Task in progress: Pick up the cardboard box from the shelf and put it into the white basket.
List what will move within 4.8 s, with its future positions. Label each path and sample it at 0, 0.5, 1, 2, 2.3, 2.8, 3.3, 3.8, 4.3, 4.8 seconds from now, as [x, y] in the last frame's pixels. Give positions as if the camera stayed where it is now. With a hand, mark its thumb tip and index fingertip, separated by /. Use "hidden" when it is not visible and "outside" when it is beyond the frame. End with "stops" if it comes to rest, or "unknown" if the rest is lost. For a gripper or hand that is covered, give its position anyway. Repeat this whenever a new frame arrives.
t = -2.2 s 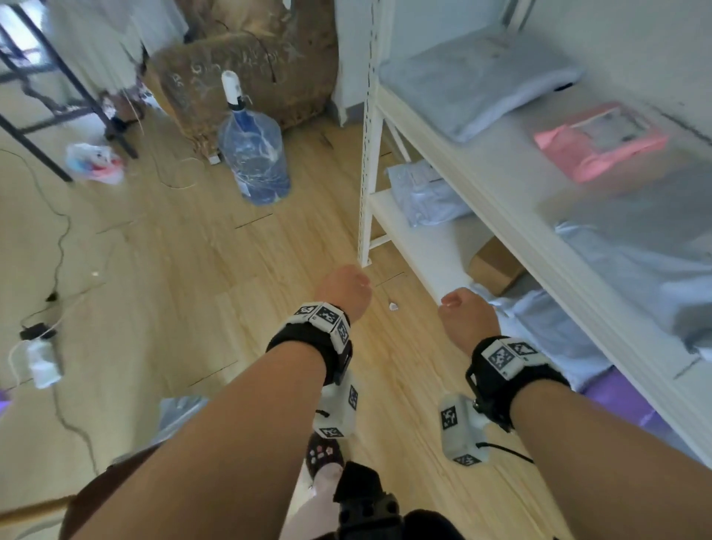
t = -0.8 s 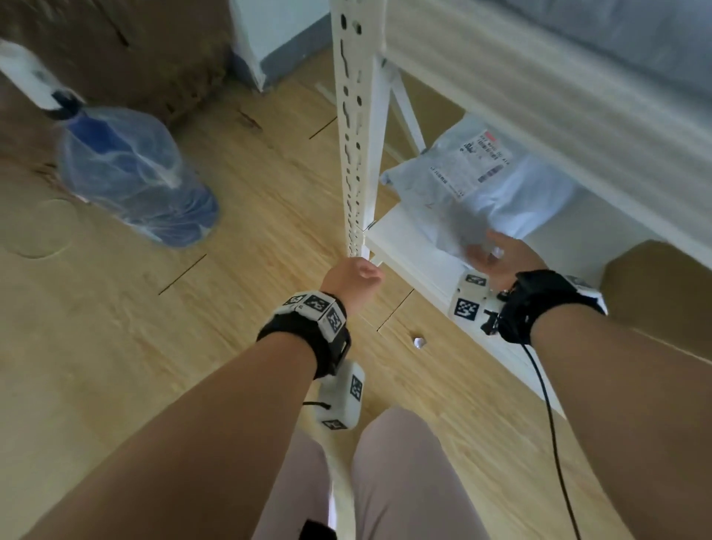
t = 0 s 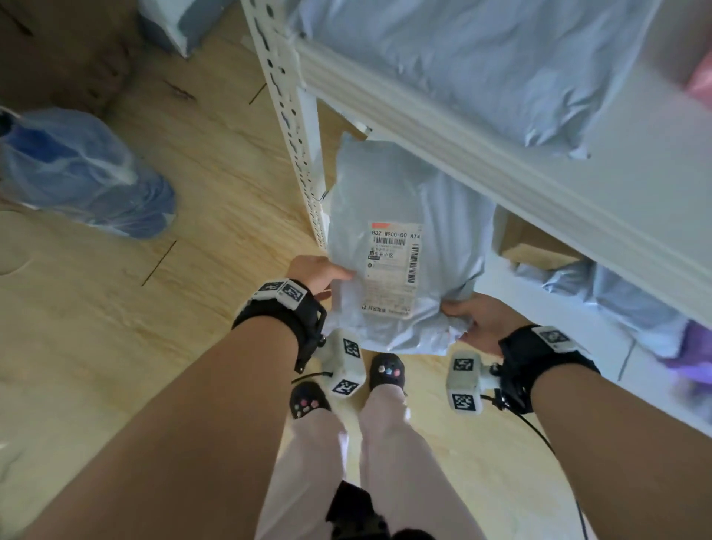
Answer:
gray mailer with white label: [406, 245] [401, 255] [417, 218] [418, 188] [429, 176] [430, 193] stops
cardboard box with blue-edged sticker: [536, 244] [536, 244] [536, 244] [536, 244] [550, 214] [533, 236] [499, 296] [489, 343] [565, 429] outside
left hand: [357, 280]/[347, 276] [339, 279]/[339, 276] [361, 211]/[367, 196] [453, 207]/[454, 198] [463, 228]/[466, 220] [471, 240]/[473, 228] [464, 274]/[458, 295] [476, 330]/[446, 318] [604, 440]/[568, 429] outside
right hand: [437, 311]/[430, 303] [416, 306]/[430, 304] [436, 270]/[440, 266] [523, 226]/[541, 227] [502, 238]/[559, 225] [507, 259]/[560, 252] [535, 316]/[505, 317] [549, 380]/[497, 371] [639, 459]/[587, 441] outside

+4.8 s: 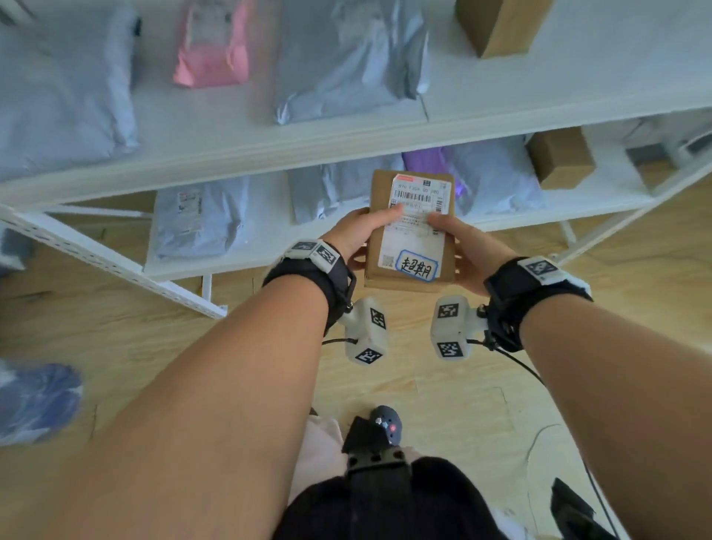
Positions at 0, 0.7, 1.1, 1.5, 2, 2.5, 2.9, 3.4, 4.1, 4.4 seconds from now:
cardboard box with blue-edged sticker: [411, 229] [631, 163] outside outside outside outside outside outside outside outside
left hand: [412, 208]/[405, 224] [636, 129]/[613, 161] outside outside outside outside outside outside outside outside
right hand: [423, 221]/[421, 230] [654, 154]/[639, 166] outside outside outside outside outside outside outside outside

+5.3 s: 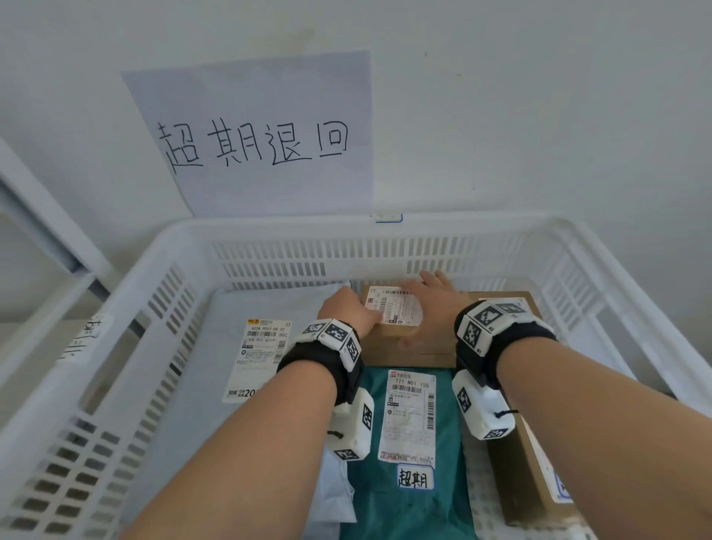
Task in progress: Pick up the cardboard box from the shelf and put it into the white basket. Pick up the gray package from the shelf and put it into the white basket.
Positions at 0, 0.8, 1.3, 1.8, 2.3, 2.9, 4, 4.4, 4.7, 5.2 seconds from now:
cardboard box with blue-edged sticker: [407, 323] [372, 354] [372, 354] [372, 354] hidden hidden hidden hidden hidden hidden
left hand: [379, 312]/[357, 306] [283, 314]/[282, 313] [53, 370]/[72, 364] outside outside outside outside outside outside outside
right hand: [399, 346]/[402, 280] [335, 284]/[342, 304] [107, 334]/[139, 341] outside outside outside outside outside outside outside

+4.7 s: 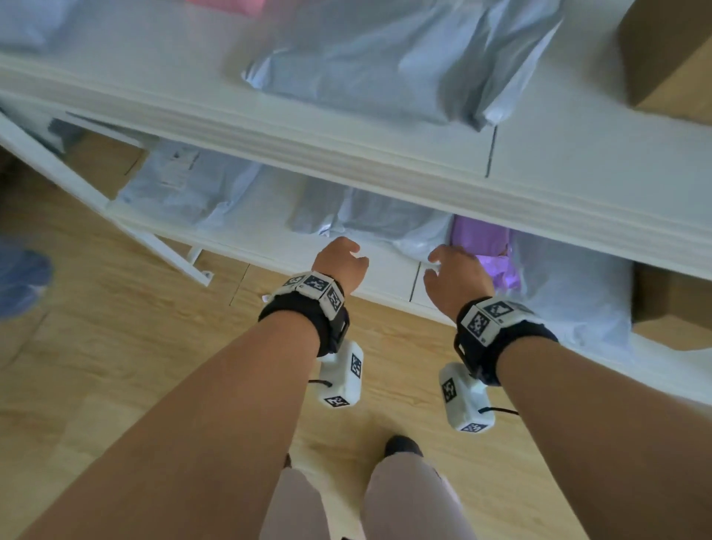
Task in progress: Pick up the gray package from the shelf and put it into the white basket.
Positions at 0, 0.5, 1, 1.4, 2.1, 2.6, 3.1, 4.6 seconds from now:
gray mailer with red handwriting: [396, 220] [396, 220] [388, 186] [424, 196] [362, 261] [371, 315] [398, 364] hidden
left hand: [363, 255]/[358, 247] [368, 218]/[348, 225] [342, 200]/[356, 205] [337, 228]/[334, 217] [337, 293]/[331, 293] [314, 320]/[315, 325] [339, 377]/[332, 335] unknown
right hand: [434, 269]/[432, 257] [395, 258]/[410, 216] [417, 231]/[409, 196] [450, 239]/[451, 218] [415, 324]/[446, 316] [405, 335]/[413, 337] [448, 392]/[442, 396] unknown

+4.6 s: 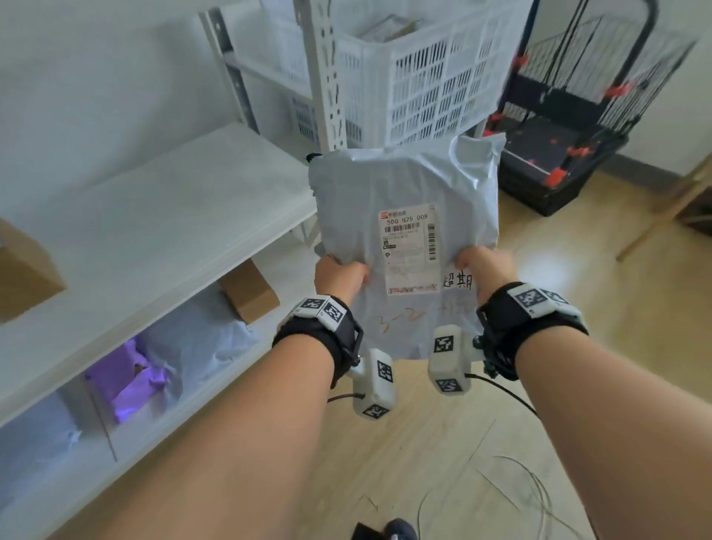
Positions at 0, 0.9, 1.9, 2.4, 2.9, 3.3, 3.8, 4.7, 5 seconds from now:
gray mailer with red handwriting: [407, 245] [516, 10] outside [359, 3] [363, 26] [370, 40] [363, 42] stops
left hand: [369, 279]/[361, 265] [468, 40]/[463, 29] outside [326, 16]/[294, 24] [323, 43]/[298, 56] [330, 60]/[304, 33] [346, 49]/[334, 51] outside outside
right hand: [460, 268]/[459, 256] [553, 43]/[551, 37] outside [366, 20]/[367, 32] [369, 45]/[369, 50] [369, 53]/[372, 54] [372, 33]/[367, 35] outside outside

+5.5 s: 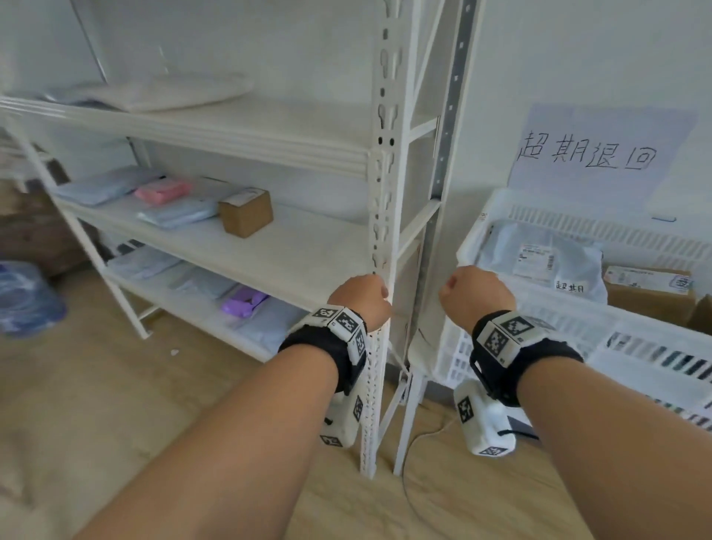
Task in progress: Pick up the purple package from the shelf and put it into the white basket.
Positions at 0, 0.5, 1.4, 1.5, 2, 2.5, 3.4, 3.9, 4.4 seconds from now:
gray mailer with blue-marked label: [204, 284] [204, 284] [204, 284] [204, 284] [204, 284] [204, 284] [204, 284] [204, 284] [165, 282]
left hand: [380, 299]/[386, 294] [264, 332]/[271, 327] [157, 287]/[163, 289] [152, 284]/[159, 285] [99, 268]/[109, 270] [126, 257]/[135, 258] [167, 280]/[174, 277] [179, 292]/[188, 284] [158, 292]/[167, 281]
right hand: [452, 288]/[452, 298] [309, 319]/[313, 327] [200, 280]/[206, 288] [193, 279]/[195, 286] [140, 268]/[149, 275] [160, 264]/[165, 271] [188, 291]/[193, 295] [201, 297]/[211, 298] [158, 291]/[154, 287]

